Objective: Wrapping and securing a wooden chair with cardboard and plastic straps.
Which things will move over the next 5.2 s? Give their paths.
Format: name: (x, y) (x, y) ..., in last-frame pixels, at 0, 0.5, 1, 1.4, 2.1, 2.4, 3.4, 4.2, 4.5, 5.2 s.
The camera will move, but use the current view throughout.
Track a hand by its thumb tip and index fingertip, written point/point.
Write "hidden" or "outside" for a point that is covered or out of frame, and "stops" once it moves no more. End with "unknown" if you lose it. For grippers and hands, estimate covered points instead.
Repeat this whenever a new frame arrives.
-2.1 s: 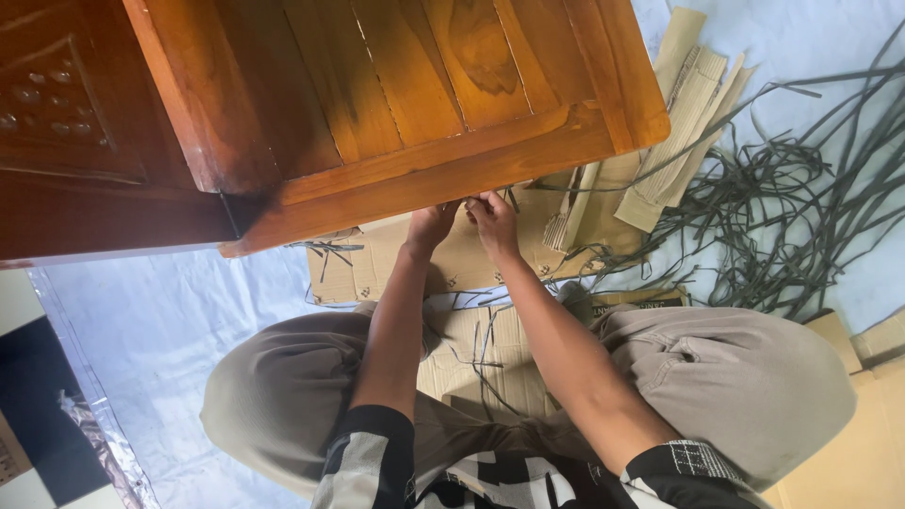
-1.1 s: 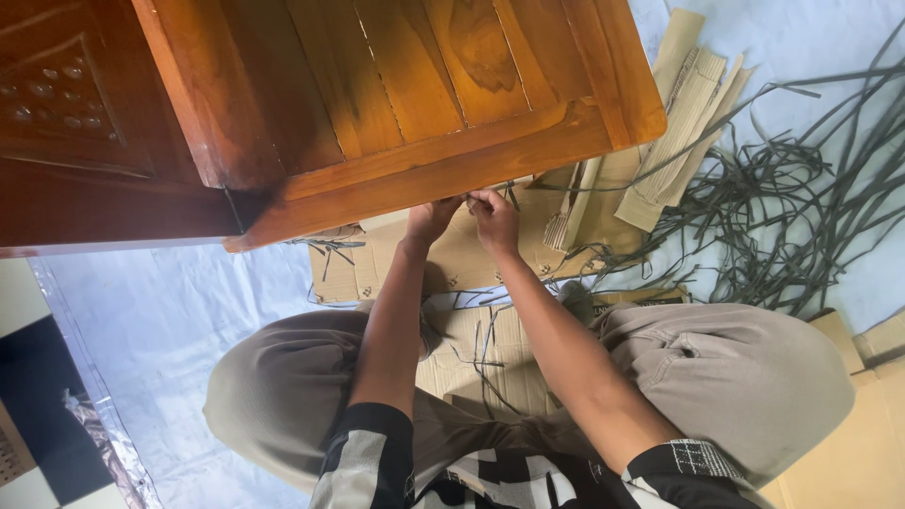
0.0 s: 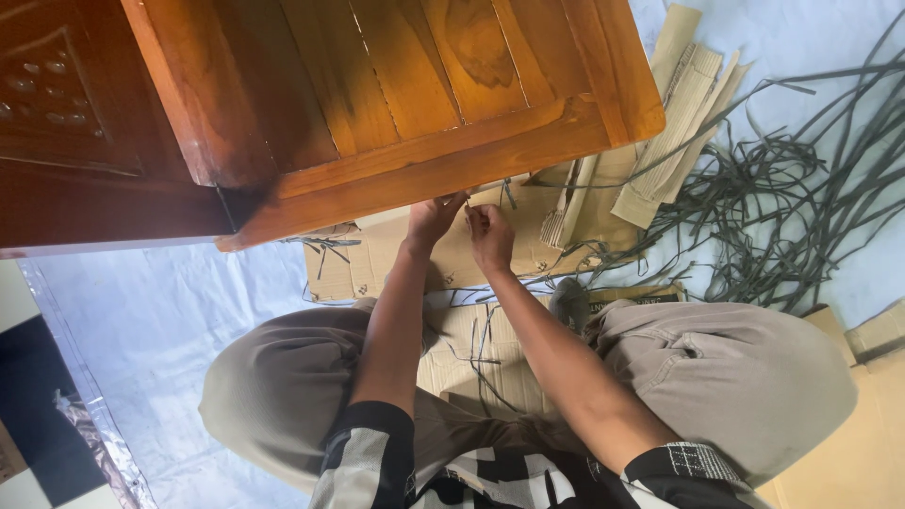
short dark plastic strap: (467, 202) (451, 190) (468, 189) stops
short dark plastic strap: hidden hidden (553, 242) (553, 261) (565, 261) (571, 228) (452, 227) (446, 231) (440, 206) (444, 238)
left hand: (451, 191)/(460, 188) (464, 186)/(456, 177) (523, 227)/(528, 214) (513, 277)/(519, 268) (536, 258)/(540, 250) (569, 232)/(564, 229) (441, 210)/(443, 218) (424, 200)/(418, 185) (438, 206)/(421, 202) (431, 196)/(430, 192)
right hand: (464, 209)/(468, 215) (477, 237)/(484, 240) (549, 247)/(549, 245) (599, 257)/(598, 249) (617, 217)/(607, 224) (588, 223)/(590, 216) (510, 220)/(514, 214) (458, 242)/(459, 244) (446, 209)/(445, 208) (436, 214)/(433, 209)

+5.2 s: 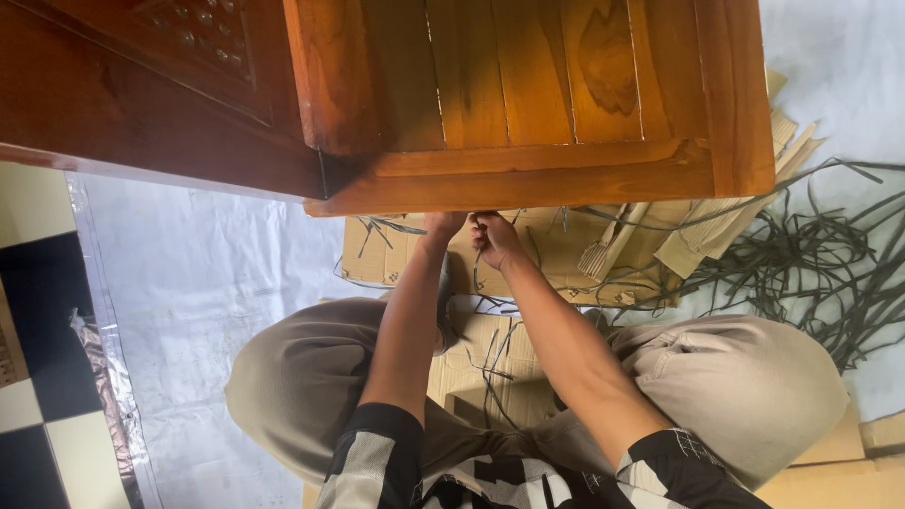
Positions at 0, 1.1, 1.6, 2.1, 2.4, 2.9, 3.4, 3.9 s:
short dark plastic strap: (477, 240) (481, 201) (487, 202) (482, 197) (478, 216) (476, 215) (479, 208) (472, 216)
right hand: (477, 215)/(475, 210) (487, 195)/(483, 201) (497, 157)/(500, 158) (496, 158)/(491, 173) (478, 215)/(478, 228) (470, 215)/(477, 206) (478, 225)/(478, 224) (476, 213)/(470, 208)

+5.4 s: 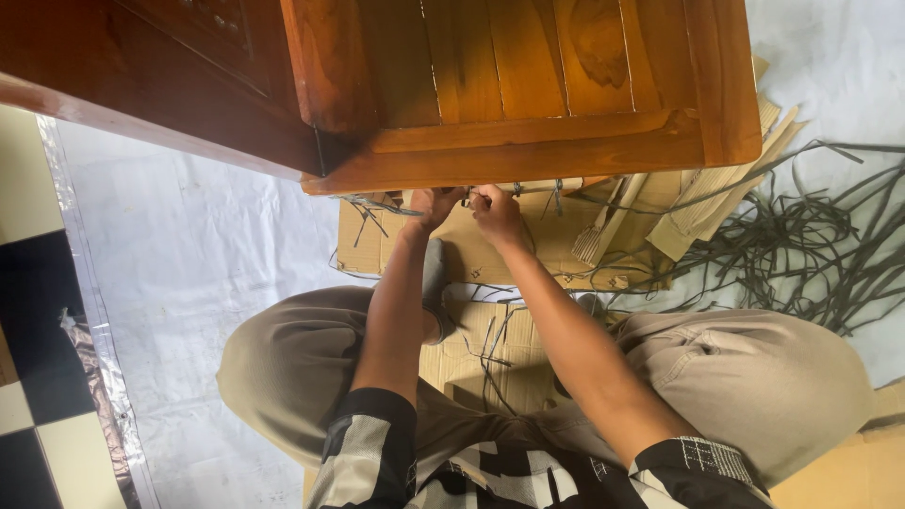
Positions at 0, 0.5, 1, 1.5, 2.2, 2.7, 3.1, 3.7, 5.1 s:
left hand: (469, 190)/(459, 188) (472, 191)/(463, 181) (440, 181)/(445, 169) (435, 178)/(439, 170) (459, 181)/(462, 194) (458, 185)/(461, 195) (464, 195)/(468, 186) (469, 195)/(463, 198) (458, 193)/(457, 189)

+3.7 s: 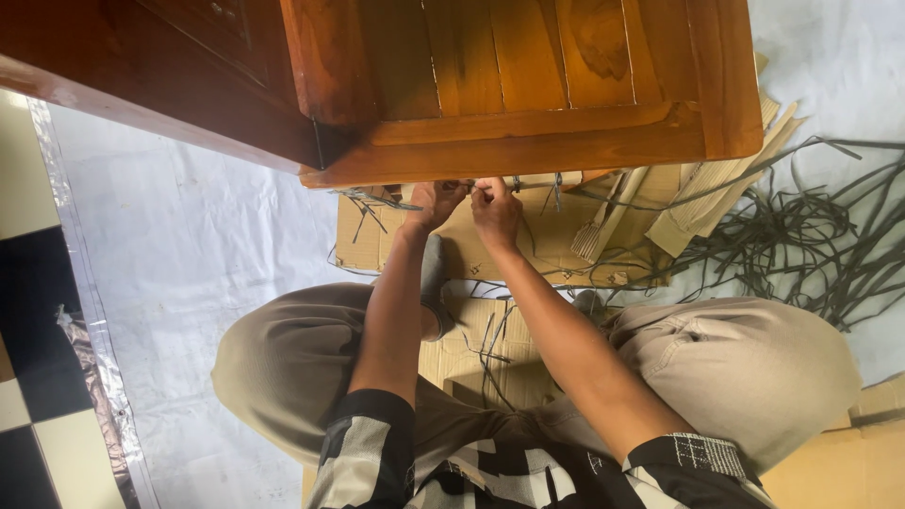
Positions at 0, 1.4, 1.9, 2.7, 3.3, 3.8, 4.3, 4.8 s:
left hand: (470, 191)/(465, 194) (459, 189)/(459, 185) (462, 191)/(463, 183) (463, 191)/(464, 184) (459, 188)/(459, 183) (465, 185)/(461, 184) (464, 184)/(460, 186) (458, 176)/(441, 182)
right hand: (475, 190)/(478, 187) (468, 189)/(467, 186) (466, 195)/(466, 188) (469, 192)/(469, 188) (464, 192)/(466, 188) (467, 191)/(471, 188) (463, 192)/(467, 188) (467, 203)/(470, 203)

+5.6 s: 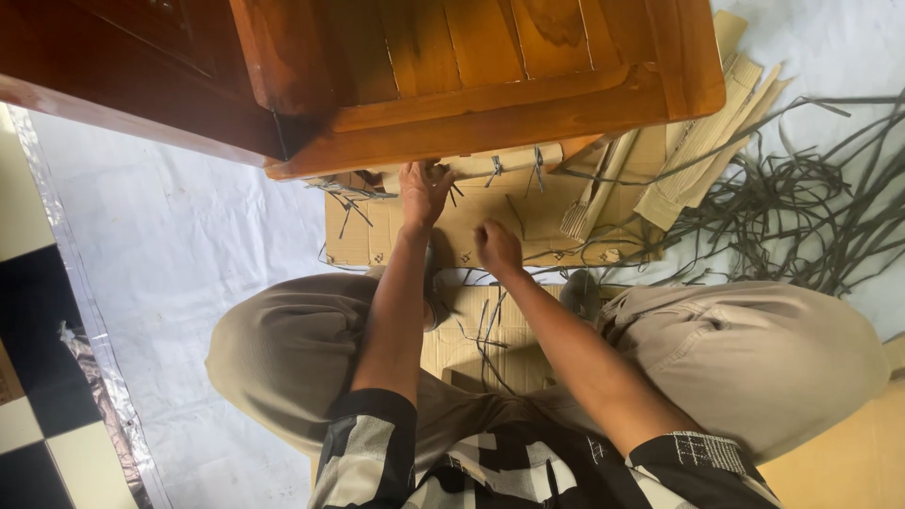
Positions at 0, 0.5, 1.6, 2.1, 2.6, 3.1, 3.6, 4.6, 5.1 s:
short dark plastic strap: (450, 185) (441, 163) stops
short dark plastic strap: hidden (519, 220) (480, 215) (447, 217) (452, 206) (438, 213) (432, 184) (420, 209) (412, 184)
left hand: (456, 176)/(437, 163) (455, 179)/(434, 154) (486, 220)/(480, 223) (410, 189)/(409, 192) (460, 209)/(456, 210) (413, 184)/(410, 170) (411, 178)/(406, 166) (416, 155)/(408, 162) (409, 153)/(404, 159)
right hand: (476, 230)/(480, 232) (524, 254)/(521, 242) (489, 229)/(491, 224) (483, 242)/(485, 242) (458, 218)/(457, 206) (451, 228)/(453, 232) (432, 190)/(435, 192) (418, 191)/(420, 186) (411, 192)/(409, 197)

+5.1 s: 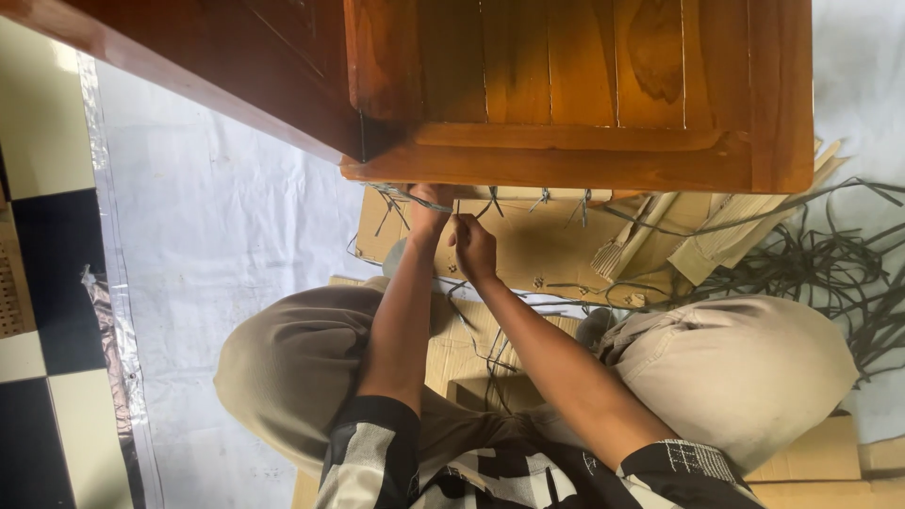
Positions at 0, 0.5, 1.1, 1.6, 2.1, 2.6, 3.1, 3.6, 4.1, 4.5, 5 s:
short dark plastic strap: (457, 213) (462, 188) (469, 191) (464, 207) (468, 211) (460, 198) (460, 191) stops
left hand: (460, 183)/(454, 189) (454, 187)/(454, 184) (463, 192)/(462, 192) (462, 197)/(450, 192) (461, 200)/(456, 200) (460, 186)/(455, 190) (459, 199)/(459, 205) (458, 199)/(458, 206) (463, 205)/(460, 206) (455, 209)/(454, 206) (453, 189)/(452, 184)
right hand: (454, 220)/(450, 223) (468, 184)/(469, 195) (475, 160)/(471, 174) (466, 218)/(466, 216) (473, 205)/(468, 200) (462, 216)/(458, 225) (469, 207)/(463, 210) (462, 216)/(458, 226) (456, 184)/(463, 179) stops

